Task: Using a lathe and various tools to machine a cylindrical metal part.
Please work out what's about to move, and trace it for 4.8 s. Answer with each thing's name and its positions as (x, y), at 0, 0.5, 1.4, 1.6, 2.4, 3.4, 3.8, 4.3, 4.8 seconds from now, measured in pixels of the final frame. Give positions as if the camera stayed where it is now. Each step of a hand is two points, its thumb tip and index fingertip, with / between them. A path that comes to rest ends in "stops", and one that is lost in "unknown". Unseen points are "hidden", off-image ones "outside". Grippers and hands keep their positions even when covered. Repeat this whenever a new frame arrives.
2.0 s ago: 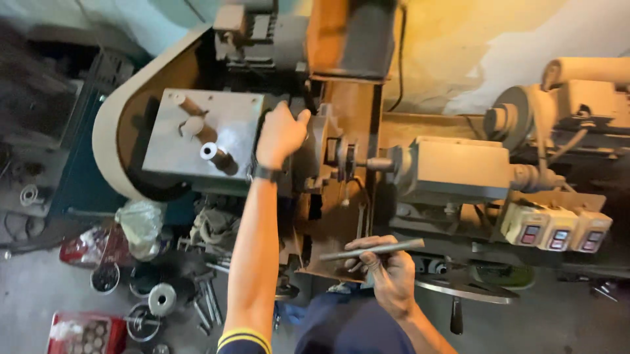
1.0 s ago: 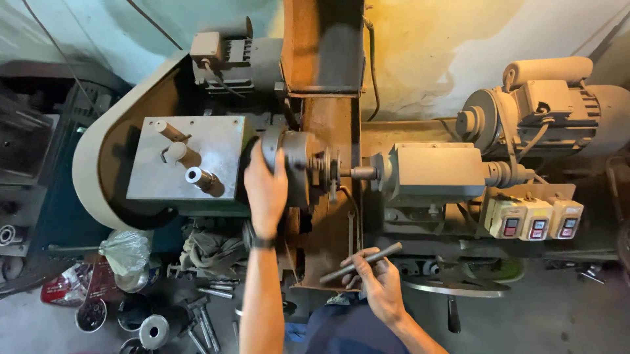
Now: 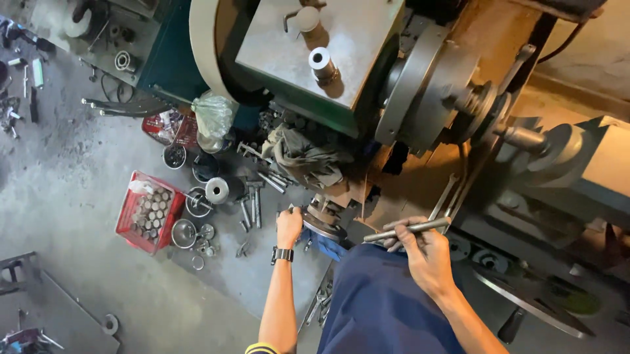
steel rod: (406, 230) (435, 231) (436, 235) (440, 234) (412, 229) (436, 236) (435, 225) (438, 229) (431, 225)
round metal lathe chuck: (428, 90) (405, 100) (419, 103) (415, 95) (430, 85) (425, 91) (407, 93) (413, 87) (421, 93)
small metal handwheel with crank: (321, 225) (347, 250) (347, 250) (347, 250) (318, 223) (391, 264) stops
left hand: (296, 206)/(295, 214) (415, 74)/(391, 50) (420, 76)/(405, 49) (426, 66)/(404, 43) (294, 204)/(290, 206) (434, 41)/(410, 35) (374, 154)/(356, 135) (413, 77)/(396, 46) (418, 71)/(408, 43)
right hand: (400, 230)/(394, 228) (432, 227)/(425, 226) (435, 230)/(428, 228) (437, 232)/(429, 230) (404, 227)/(397, 225) (433, 232)/(424, 231) (431, 222)/(423, 220) (433, 225)/(427, 222) (427, 222)/(424, 219)

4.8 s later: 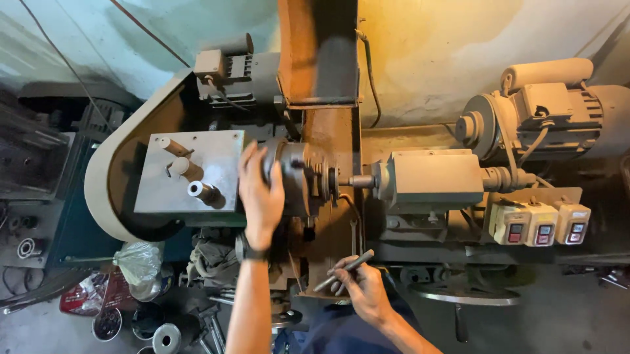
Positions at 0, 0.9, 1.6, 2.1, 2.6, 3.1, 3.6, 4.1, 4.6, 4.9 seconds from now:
steel rod: (344, 271) (337, 122) (388, 187) (351, 262) (362, 264) (333, 280) (340, 270) (359, 265) (347, 263) (349, 266)
small metal handwheel with crank: (280, 319) (280, 319) (280, 319) (280, 319) (280, 319) (246, 318) (263, 332) stops
left hand: (276, 168)/(261, 154) (286, 140)/(270, 147) (280, 177)/(260, 164) (275, 157)/(256, 144) (286, 246)/(272, 235) (237, 313)/(236, 321) (231, 284)/(221, 281) (282, 138)/(266, 141) (283, 233)/(264, 223) (269, 207)/(251, 197)
right hand: (338, 270)/(337, 269) (329, 116)/(338, 126) (387, 178)/(381, 182) (348, 261)/(345, 261) (358, 263)/(355, 265) (328, 281)/(326, 280) (336, 270)/(333, 268) (356, 263)/(351, 262) (343, 262)/(341, 262) (345, 264)/(343, 264)

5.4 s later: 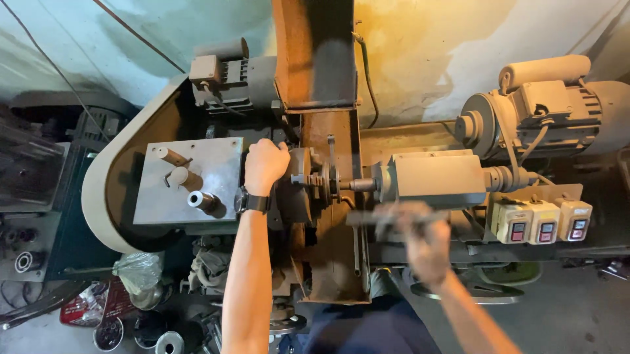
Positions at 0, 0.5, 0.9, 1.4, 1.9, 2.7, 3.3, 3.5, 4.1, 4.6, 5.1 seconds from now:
steel rod: (396, 216) (345, 118) (404, 146) (388, 274) (383, 285) (346, 287) (385, 266) (379, 259) (370, 265) stops
round metal lathe chuck: (289, 184) (291, 186) (289, 182) (284, 189) (286, 187) (276, 186) (276, 186) (288, 190) (290, 182) stops
small metal handwheel with crank: (283, 325) (283, 325) (283, 325) (283, 325) (283, 325) (266, 322) (275, 318) stops
left hand: (283, 144)/(271, 153) (287, 143)/(271, 151) (282, 151)/(268, 154) (275, 216)/(255, 207) (285, 213)/(265, 201) (240, 313)/(241, 320) (237, 265)/(230, 255) (281, 153)/(266, 143) (292, 242)/(275, 231) (281, 170)/(261, 156) (275, 223)/(252, 216)
right hand: (400, 219)/(387, 213) (341, 116)/(341, 116) (406, 145)/(391, 146) (397, 266)/(383, 269) (389, 276)/(373, 282) (352, 280)/(343, 283) (379, 266)/(371, 262) (373, 260)/(366, 257) (365, 265)/(359, 265) stops

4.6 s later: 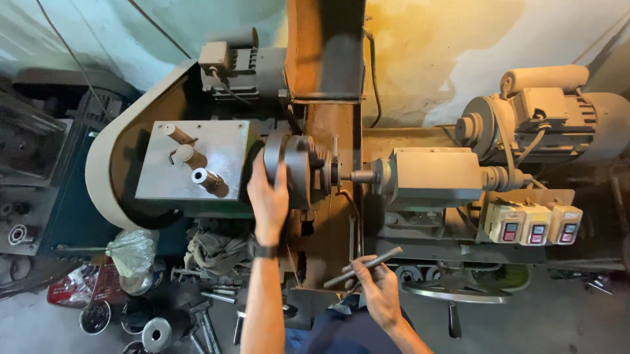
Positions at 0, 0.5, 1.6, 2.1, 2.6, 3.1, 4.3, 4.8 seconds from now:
steel rod: (363, 267) (363, 264) (340, 125) (401, 126) (359, 260) (358, 267) (339, 128) (392, 104)
left hand: (284, 164)/(265, 150) (275, 215)/(253, 206) (293, 139)/(276, 148) (289, 138)/(275, 145) (273, 216)/(254, 207) (284, 195)/(263, 183) (295, 137)/(276, 147) (294, 138)/(274, 147)
right hand: (358, 267)/(352, 267) (358, 263)/(354, 264) (333, 122)/(340, 134) (395, 123)/(389, 134) (356, 255)/(352, 262) (354, 263)/(351, 267) (331, 123)/(340, 135) (381, 103)/(378, 113)

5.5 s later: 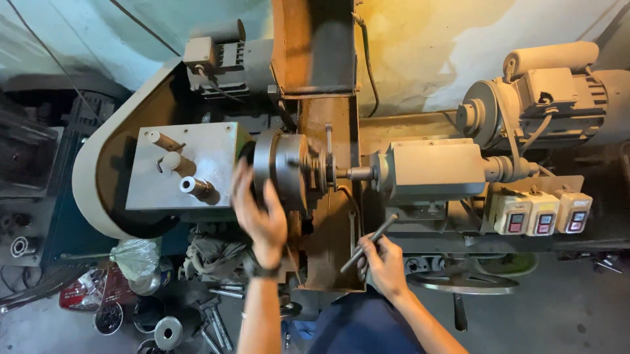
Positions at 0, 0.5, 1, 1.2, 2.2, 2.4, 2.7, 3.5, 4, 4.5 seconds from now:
steel rod: (369, 243) (363, 259) (383, 222) (393, 149) (391, 165) (360, 230) (354, 255) (356, 259) (330, 274) (345, 262)
small metal handwheel with crank: (286, 310) (286, 310) (286, 310) (286, 310) (286, 310) (286, 310) (286, 310) (286, 310) (259, 315) (278, 313)
left hand: (269, 179)/(250, 166) (281, 211)/(255, 200) (276, 139)/(260, 131) (280, 136)/(266, 145) (278, 131)/(263, 134) (273, 174)/(253, 160) (279, 235)/(259, 224) (267, 276)/(256, 265) (235, 306)/(238, 317) (215, 289)/(214, 290)
right hand: (364, 242)/(361, 246) (358, 256)/(355, 260) (376, 219)/(373, 227) (380, 147)/(376, 158) (386, 156)/(379, 163) (357, 226)/(352, 231) (349, 252)/(346, 257) (350, 257)/(347, 261) (322, 276)/(321, 281) (339, 260)/(337, 264)

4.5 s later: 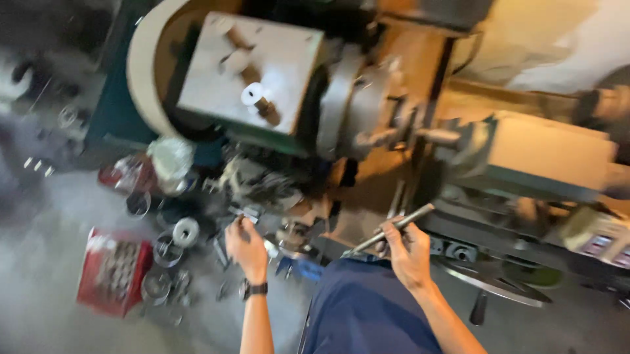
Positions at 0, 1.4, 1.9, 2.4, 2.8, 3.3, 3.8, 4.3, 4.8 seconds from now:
steel rod: (391, 230) (402, 228) (407, 228) (459, 38) (463, 44) (513, 84) (502, 87) (500, 92) (505, 92)
round metal lathe chuck: (354, 106) (348, 113) (346, 122) (349, 122) (344, 123) stops
left hand: (250, 220)/(248, 221) (335, 123)/(315, 98) (348, 82)/(325, 64) (358, 71)/(335, 80) (357, 70)/(331, 78) (333, 154)/(313, 134) (358, 56)/(339, 42) (330, 187)/(310, 165) (352, 69)/(340, 64)
right hand: (385, 225)/(380, 229) (396, 226)/(392, 229) (402, 228)/(398, 224) (458, 32)/(446, 38) (460, 40)/(454, 46) (501, 84)/(505, 86) (490, 88)/(503, 85) (489, 93)/(501, 86) (492, 94)/(506, 82)

